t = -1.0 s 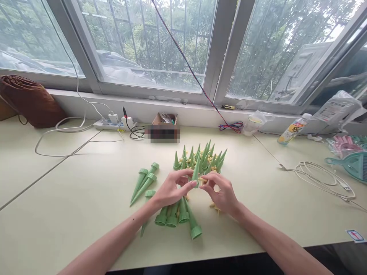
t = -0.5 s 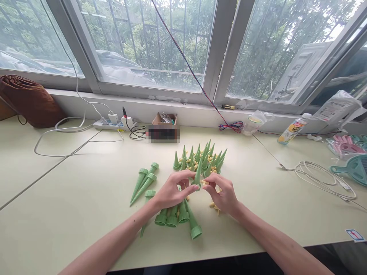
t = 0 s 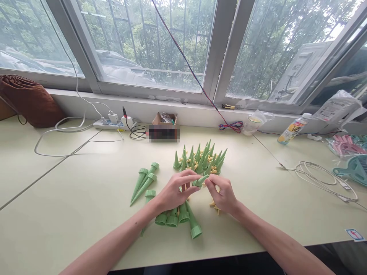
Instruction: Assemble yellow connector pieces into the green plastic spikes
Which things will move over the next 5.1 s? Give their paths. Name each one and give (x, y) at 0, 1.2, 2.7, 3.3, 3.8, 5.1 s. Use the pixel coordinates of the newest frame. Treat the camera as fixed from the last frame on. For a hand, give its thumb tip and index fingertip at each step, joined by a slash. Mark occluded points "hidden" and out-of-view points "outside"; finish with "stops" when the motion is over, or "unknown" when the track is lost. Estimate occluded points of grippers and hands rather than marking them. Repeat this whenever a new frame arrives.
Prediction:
green plastic spike: (200, 182) (194, 179) (195, 181) (197, 181) (194, 174) (194, 178)
yellow connector valve: (205, 183) (201, 182) (200, 185) (201, 189) (200, 178) (201, 181)
left hand: (199, 188)/(203, 182) (197, 179)/(196, 184) (197, 182)/(195, 188) (197, 184)/(199, 188) (195, 174)/(193, 180) (197, 178)/(193, 186)
right hand: (207, 180)/(211, 192) (202, 183)/(199, 180) (201, 186)/(201, 190) (200, 184)/(205, 196) (201, 184)/(199, 179) (202, 183)/(198, 181)

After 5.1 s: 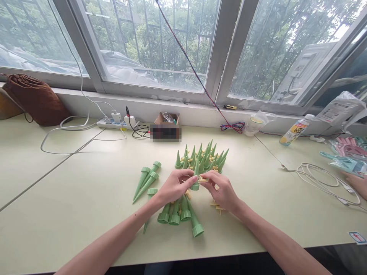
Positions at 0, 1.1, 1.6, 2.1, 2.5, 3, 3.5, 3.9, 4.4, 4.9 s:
green plastic spike: (196, 177) (196, 176) (200, 181) (200, 180) (196, 177) (203, 183) (197, 175) (199, 176) (203, 180) (201, 177)
yellow connector valve: (203, 180) (203, 180) (206, 185) (205, 182) (203, 180) (205, 188) (204, 180) (206, 180) (208, 181) (206, 179)
left hand: (198, 177)/(195, 185) (199, 176)/(196, 184) (204, 185)/(202, 189) (200, 182)/(201, 185) (199, 178)/(195, 186) (199, 185)/(206, 185) (199, 175)/(197, 184) (202, 183)/(202, 182) (202, 187)/(208, 186) (201, 183)/(205, 182)
right hand: (203, 183)/(200, 180) (205, 184)/(202, 181) (208, 182)/(209, 190) (206, 178)/(205, 184) (205, 181)/(201, 182) (205, 181)/(207, 191) (204, 183)/(203, 181) (207, 181)/(205, 182) (209, 179)/(210, 188) (207, 177)/(207, 185)

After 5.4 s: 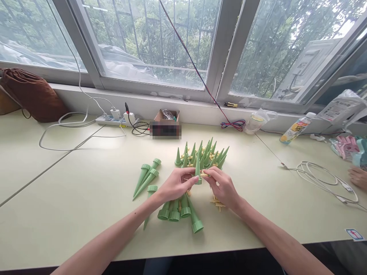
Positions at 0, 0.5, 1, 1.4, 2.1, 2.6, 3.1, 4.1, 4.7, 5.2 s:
green plastic spike: (198, 172) (199, 174) (202, 174) (197, 170) (200, 176) (199, 177) (199, 177) (201, 179) (201, 178) (198, 174)
yellow connector valve: (204, 176) (204, 177) (205, 180) (203, 173) (204, 179) (204, 181) (203, 183) (203, 187) (203, 186) (201, 181)
left hand: (201, 177)/(202, 180) (199, 179)/(196, 184) (198, 178)/(208, 173) (199, 176)/(198, 176) (200, 181)/(206, 177) (200, 182)/(207, 179) (200, 182)/(208, 178) (197, 185)/(208, 189) (196, 185)/(206, 188) (200, 180)/(206, 174)
right hand: (207, 177)/(201, 175) (207, 178)/(204, 182) (206, 174)/(209, 186) (203, 179)/(203, 178) (205, 180)/(207, 188) (204, 182)/(208, 191) (203, 183)/(208, 191) (201, 187)/(205, 195) (202, 187)/(205, 193) (202, 186)/(205, 189)

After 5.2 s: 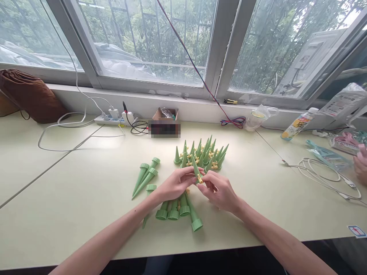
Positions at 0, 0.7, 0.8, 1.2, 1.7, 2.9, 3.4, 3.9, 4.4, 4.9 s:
yellow connector valve: (200, 180) (201, 176) (201, 176) (198, 170) (199, 174) (199, 177) (199, 177) hidden hidden hidden
left hand: (199, 179)/(206, 172) (198, 177)/(200, 176) (197, 176)/(199, 175) (194, 172)/(187, 176) (196, 179)/(194, 178) (189, 181)/(185, 185) (190, 183)/(184, 185) (196, 182)/(191, 186) (199, 182)/(194, 188) (193, 170)/(189, 178)
right hand: (201, 184)/(204, 187) (203, 179)/(203, 183) (203, 177)/(204, 182) (205, 174)/(209, 184) (205, 174)/(209, 183) (201, 179)/(207, 190) (200, 179)/(206, 188) (197, 189)/(196, 183) (197, 185)/(195, 186) (202, 180)/(202, 181)

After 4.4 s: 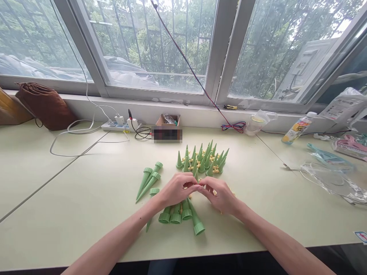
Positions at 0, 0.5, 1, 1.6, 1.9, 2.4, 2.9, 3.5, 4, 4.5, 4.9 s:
small yellow screw cap: (201, 183) (202, 181) (209, 174) (207, 174) (205, 176) stops
left hand: (201, 185)/(196, 191) (195, 174)/(192, 182) (199, 181)/(196, 179) (193, 172)/(190, 176) (195, 174)/(192, 178) (197, 175)/(196, 176) (197, 174)/(197, 176) (197, 176)/(198, 178) stops
right hand: (199, 189)/(198, 190) (204, 183)/(204, 185) (210, 176)/(208, 176) (210, 176)/(208, 177) (207, 178)/(206, 176) (206, 179)/(203, 179) (206, 179)/(204, 177) (205, 177)/(203, 179) (206, 176)/(209, 187) (204, 179)/(203, 179) (205, 178)/(203, 181)

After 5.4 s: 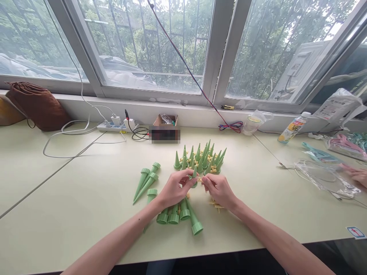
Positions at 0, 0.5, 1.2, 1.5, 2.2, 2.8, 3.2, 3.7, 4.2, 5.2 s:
right hand: (203, 176)/(206, 190) (202, 178)/(204, 189) (201, 179)/(205, 190) (201, 179)/(201, 184) (202, 179)/(207, 191) (201, 180)/(202, 184) (203, 179)/(206, 190) (200, 181)/(202, 184) (202, 181)/(206, 191) (202, 177)/(206, 188)

